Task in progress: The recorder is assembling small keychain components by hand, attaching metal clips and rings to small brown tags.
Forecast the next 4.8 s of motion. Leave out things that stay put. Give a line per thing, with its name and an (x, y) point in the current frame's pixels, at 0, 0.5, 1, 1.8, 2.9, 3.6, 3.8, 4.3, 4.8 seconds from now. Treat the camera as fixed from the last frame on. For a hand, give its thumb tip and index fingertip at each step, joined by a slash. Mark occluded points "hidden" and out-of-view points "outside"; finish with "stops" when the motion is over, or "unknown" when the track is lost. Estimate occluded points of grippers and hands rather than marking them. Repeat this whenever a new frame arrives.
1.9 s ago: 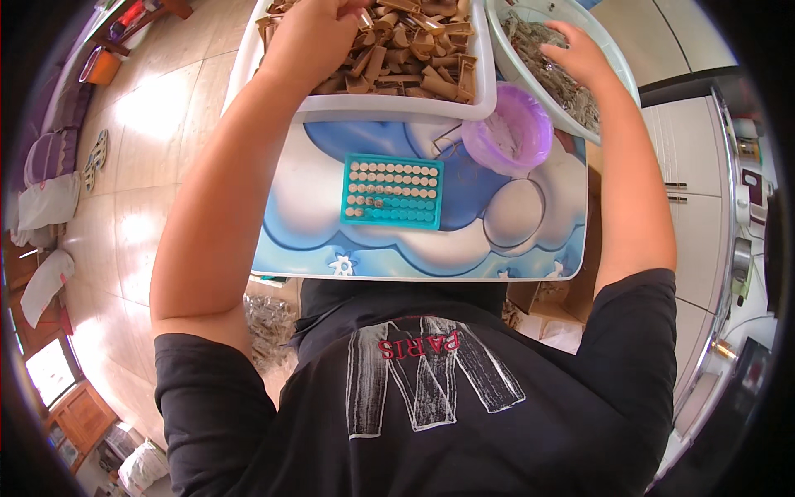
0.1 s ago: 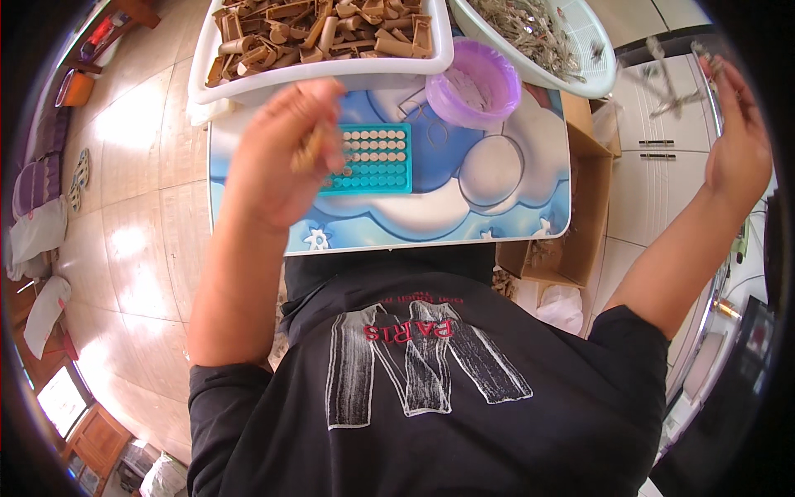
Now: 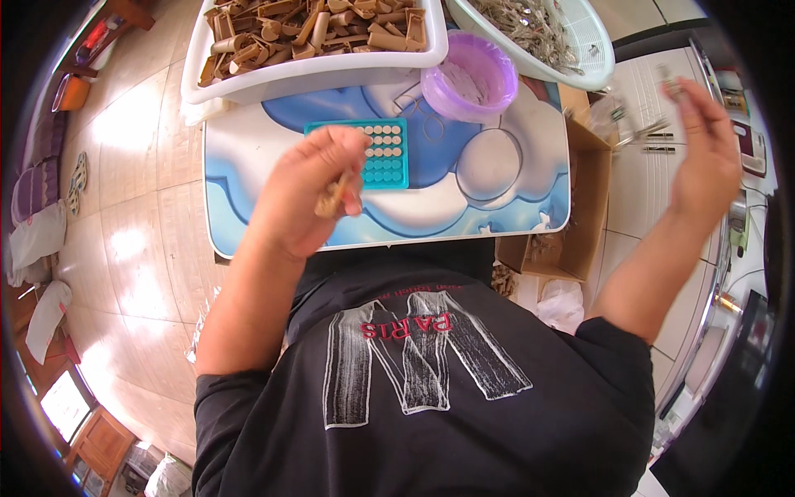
brown plastic casing half: (330, 199) (368, 273) (374, 253) (381, 253) hidden hidden (343, 222) (356, 201) (369, 222)
LED wire string with circuit board: hidden (506, 187) (520, 157) (455, 138) (392, 260) (394, 251) (414, 293) (395, 290) (369, 262)
LED wire string with circuit board: (640, 122) (518, 195) (527, 148) (533, 160) stops
left hand: (346, 130)/(360, 141) (393, 227)/(403, 242) (395, 217)/(404, 227) (403, 212)/(421, 218) (400, 223)/(412, 233) (367, 209)/(379, 198) (335, 188)/(353, 170) (327, 185)/(356, 170) (349, 201)/(375, 189)
right hand: (680, 94)/(682, 80) (548, 154)/(551, 147) (547, 174)/(555, 173) (461, 159)/(477, 156) (419, 208)/(420, 195) (412, 205)/(416, 200) (389, 238)/(390, 236) (377, 237)/(374, 235) (377, 204)/(377, 198)

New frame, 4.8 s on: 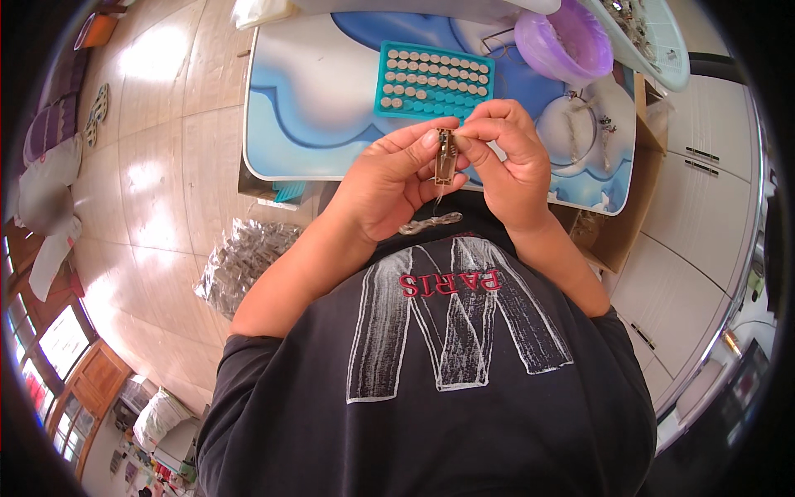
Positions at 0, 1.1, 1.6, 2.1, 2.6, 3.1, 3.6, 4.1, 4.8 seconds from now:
brown plastic casing half: (445, 158) (426, 134) (422, 137) (419, 138) (415, 148) (408, 148) (400, 144) (396, 136) (398, 133)
LED wire string with circuit board: (439, 203) (430, 195) (435, 191) (419, 187) (413, 187) (405, 189) (404, 185) (402, 176) (406, 172)
left hand: (429, 129)/(455, 125) (410, 117)/(422, 110) (407, 117)/(420, 109) (404, 119)/(418, 113) (405, 127)/(419, 118) (396, 126)/(413, 118) (388, 124)/(404, 118) (380, 115)/(398, 112) (383, 115)/(398, 110)
right hand: (460, 139)/(463, 132) (437, 171)/(447, 148) (435, 168)/(439, 153) (424, 166)/(429, 143) (428, 145)/(432, 137) (416, 156)/(422, 153) (434, 99)/(435, 90) (430, 103)/(436, 97) (424, 97)/(424, 88)

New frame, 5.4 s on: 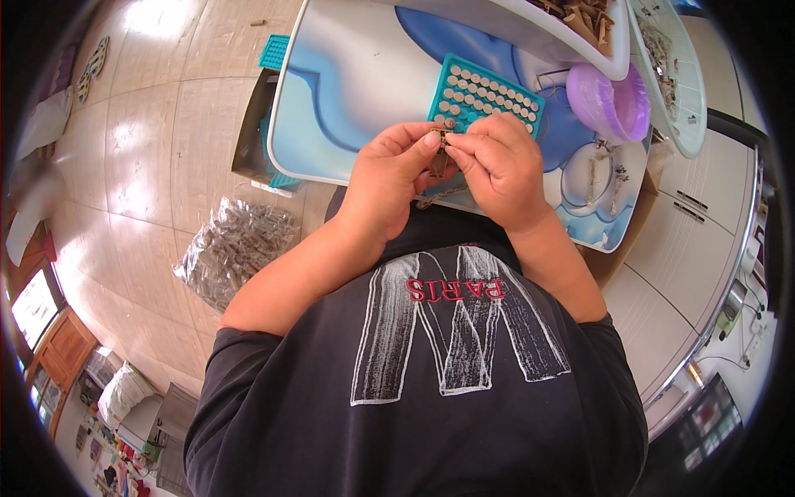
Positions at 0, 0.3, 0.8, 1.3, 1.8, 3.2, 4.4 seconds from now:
brown plastic casing half: (440, 154) (440, 151) (438, 155) (432, 161) (430, 155) (452, 162) (476, 163)
LED wire string with circuit board: (440, 195) (442, 193) (431, 197) (420, 203) (418, 204) (446, 213) (463, 215)
silver button battery: (446, 139) (443, 144) (440, 145) (437, 147) (434, 148) (455, 156) (480, 161)
silver button battery: (446, 135) (444, 138) (441, 139) (438, 141) (436, 142) (456, 149) (481, 156)
silver button battery: (450, 123) (449, 119) (445, 136) (441, 136) (437, 137) (457, 142) (482, 149)
left hand: (430, 131)/(442, 130) (430, 129)/(445, 128) (431, 129)/(442, 125) (428, 134)/(439, 132) (424, 131)/(439, 129) (443, 134)/(461, 128) (469, 146)/(481, 133)
right hand: (455, 146)/(462, 139) (462, 127)/(461, 116) (452, 140)/(466, 136) (458, 141)/(463, 133) outside (552, 170)/(543, 157) (545, 210)/(549, 171)

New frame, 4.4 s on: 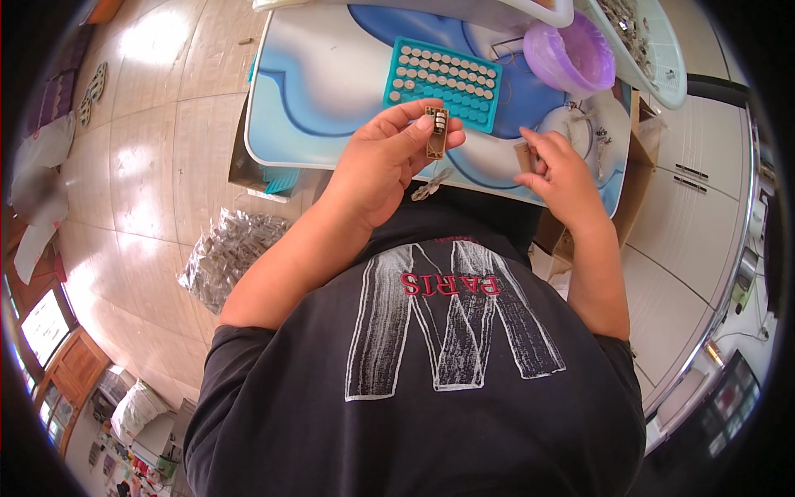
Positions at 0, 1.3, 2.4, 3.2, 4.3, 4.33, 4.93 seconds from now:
brown plastic casing half: (436, 133) (452, 149) (463, 153) (449, 151) (451, 141) stops
LED wire string with circuit board: (430, 185) (433, 187) (434, 204) (430, 203) (446, 197) stops
brown rounded casing cover: (525, 158) (460, 144) (468, 152) (454, 153) (456, 141) stops
clear plastic pull tab: hidden hidden hidden (584, 46) (478, 139) (478, 140) (489, 136)
left hand: (425, 115)/(440, 105) (461, 153)/(463, 122) (463, 157)/(472, 134) (447, 126)/(463, 128) (440, 110)/(468, 112) (441, 112)/(469, 115) (448, 118)/(472, 132)
right hand: (526, 182)/(523, 140) (453, 172)/(470, 124) (596, 60)/(589, 49) (589, 44)/(585, 36) (486, 159)/(488, 156) (486, 161)/(487, 157) (503, 156)/(502, 139)

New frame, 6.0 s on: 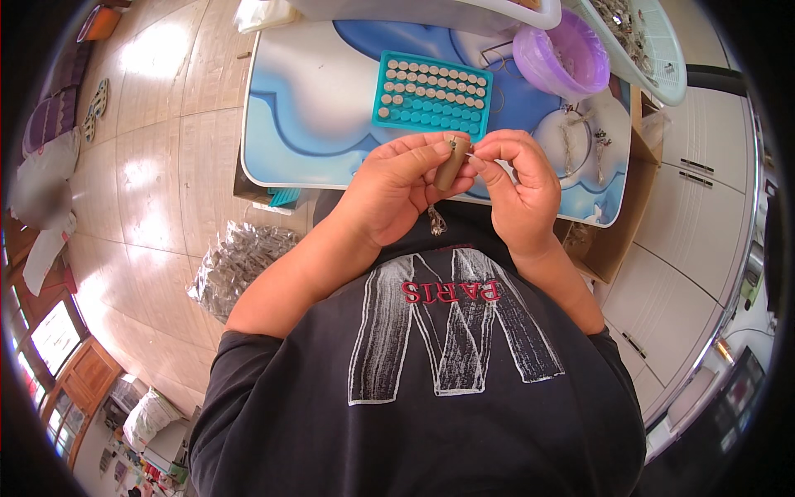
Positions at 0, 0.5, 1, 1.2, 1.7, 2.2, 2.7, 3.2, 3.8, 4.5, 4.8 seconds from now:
brown plastic casing half: (447, 165) (446, 166) (456, 170) (453, 169) (459, 169) (461, 177) (477, 164) (675, 206) hidden hidden hidden
LED wire string with circuit board: (436, 220) (436, 222) (448, 223) (446, 224) (447, 225) (436, 205) (594, 183) (653, 179) hidden hidden hidden
brown rounded casing cover: (452, 165) (451, 166) (461, 170) (458, 169) (464, 169) (467, 179) (481, 166) (676, 206) hidden hidden hidden
left hand: (439, 139)/(465, 139) (440, 139)/(466, 141) (448, 147)/(473, 143) (445, 148)/(472, 142) (451, 146)/(476, 140) (462, 164)/(471, 156) (469, 178)/(462, 167) (332, 0)/outside outside outside outside
right hand: (477, 157)/(487, 154) (475, 158)/(485, 156) (478, 160)/(488, 156) (479, 161)/(489, 154) (484, 162)/(494, 156) (482, 179)/(479, 142) (483, 170)/(478, 153) (685, 221)/(677, 210) (639, 197)/(637, 192) (634, 169)/(630, 161) (628, 172)/(624, 166)

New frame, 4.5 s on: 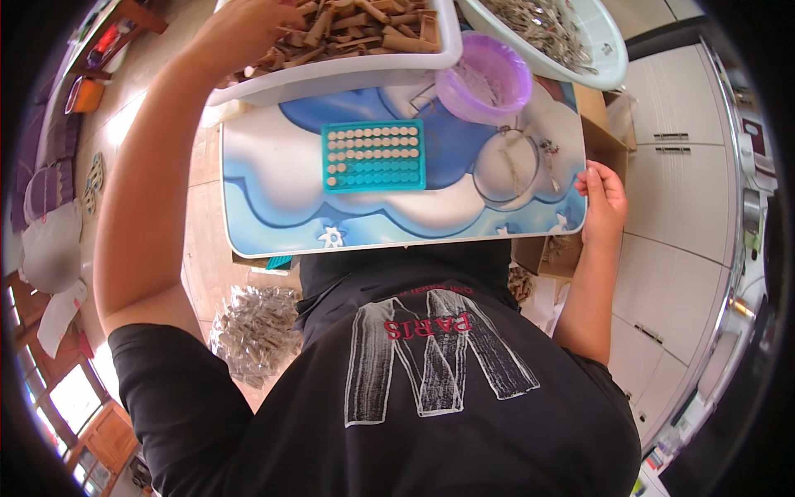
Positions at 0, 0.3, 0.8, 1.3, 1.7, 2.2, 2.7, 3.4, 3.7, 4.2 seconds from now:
LED wire string with circuit board: (509, 159) (509, 159) (519, 160) (434, 221) (400, 265) (396, 243) (399, 252) (419, 289) (387, 280) (383, 273)
brown plastic casing half: hidden hidden (346, 140) (397, 240) (390, 235) hidden hidden (362, 212) (388, 205) (401, 219)
left hand: (284, 26)/(299, 21) (271, 2)/outside (328, 109)/(366, 106) (420, 183)/(448, 183) (405, 189)/(415, 212) (400, 192)/(409, 219) (411, 212)/(418, 218) (348, 175)/(367, 169) (371, 184)/(389, 170) (382, 200)/(409, 182)
right hand: (592, 169)/(587, 162) (586, 174)/(582, 168) (519, 179)/(526, 175) (472, 232)/(472, 226) (437, 274)/(439, 269) (419, 232)/(413, 220) (431, 214)/(426, 205) (427, 214)/(421, 210) (419, 211)/(411, 209) (411, 206)/(413, 196)

